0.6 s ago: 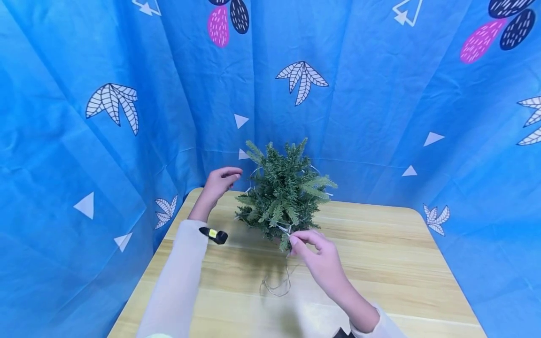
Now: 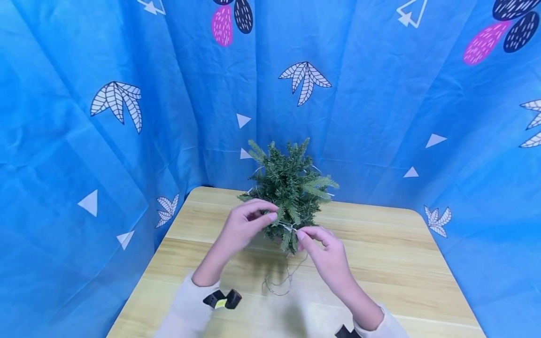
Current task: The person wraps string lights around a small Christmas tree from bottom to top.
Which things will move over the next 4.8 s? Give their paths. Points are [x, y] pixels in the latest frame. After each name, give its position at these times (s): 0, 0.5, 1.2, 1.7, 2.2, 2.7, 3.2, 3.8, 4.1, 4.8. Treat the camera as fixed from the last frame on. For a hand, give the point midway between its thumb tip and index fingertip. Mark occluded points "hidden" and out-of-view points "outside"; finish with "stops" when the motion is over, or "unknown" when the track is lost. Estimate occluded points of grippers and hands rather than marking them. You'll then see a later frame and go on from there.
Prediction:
white wire string lights: [287, 227] [298, 231] [306, 232] [309, 227] [317, 215] [354, 220] [357, 220] [361, 216] [358, 201] [366, 191]
left hand: [273, 213] [295, 230] [287, 221] [282, 218] [296, 212] [349, 217] [354, 218] [354, 209] [348, 195] [363, 189]
right hand: [294, 235] [297, 232] [323, 250] [345, 248] [359, 227] [358, 222] [360, 223] [365, 226] [371, 228] [366, 196]

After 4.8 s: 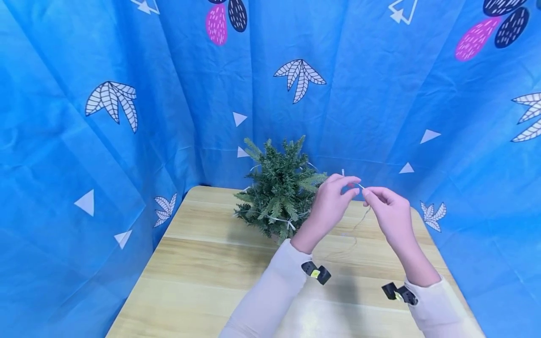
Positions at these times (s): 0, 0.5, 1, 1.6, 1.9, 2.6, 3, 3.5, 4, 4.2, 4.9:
white wire string lights: [361, 187] [361, 183] [354, 177] [360, 174] [356, 172] [343, 156] [333, 164] [329, 150] [322, 149] [315, 152] [300, 156]
left hand: [358, 185] [357, 181] [342, 167] [359, 170] [351, 168] [327, 150] [332, 147] [322, 141] [294, 123] [281, 120] [259, 129]
right hand: [361, 192] [360, 189] [363, 198] [359, 179] [354, 179] [344, 169] [335, 157] [328, 157] [329, 165] [328, 166] [314, 169]

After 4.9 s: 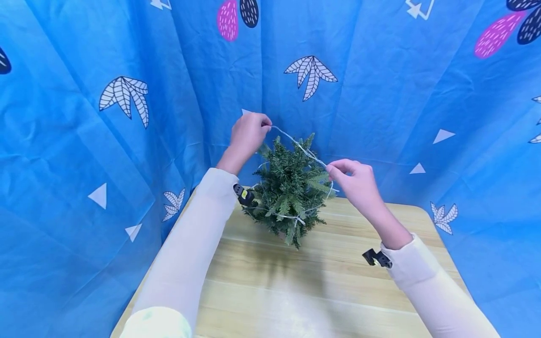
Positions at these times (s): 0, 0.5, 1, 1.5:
white wire string lights: [309, 154] [295, 172] [290, 183] [287, 183]
left hand: [268, 126] [264, 142] [264, 160] [267, 171]
right hand: [323, 168] [314, 178] [305, 184] [302, 189]

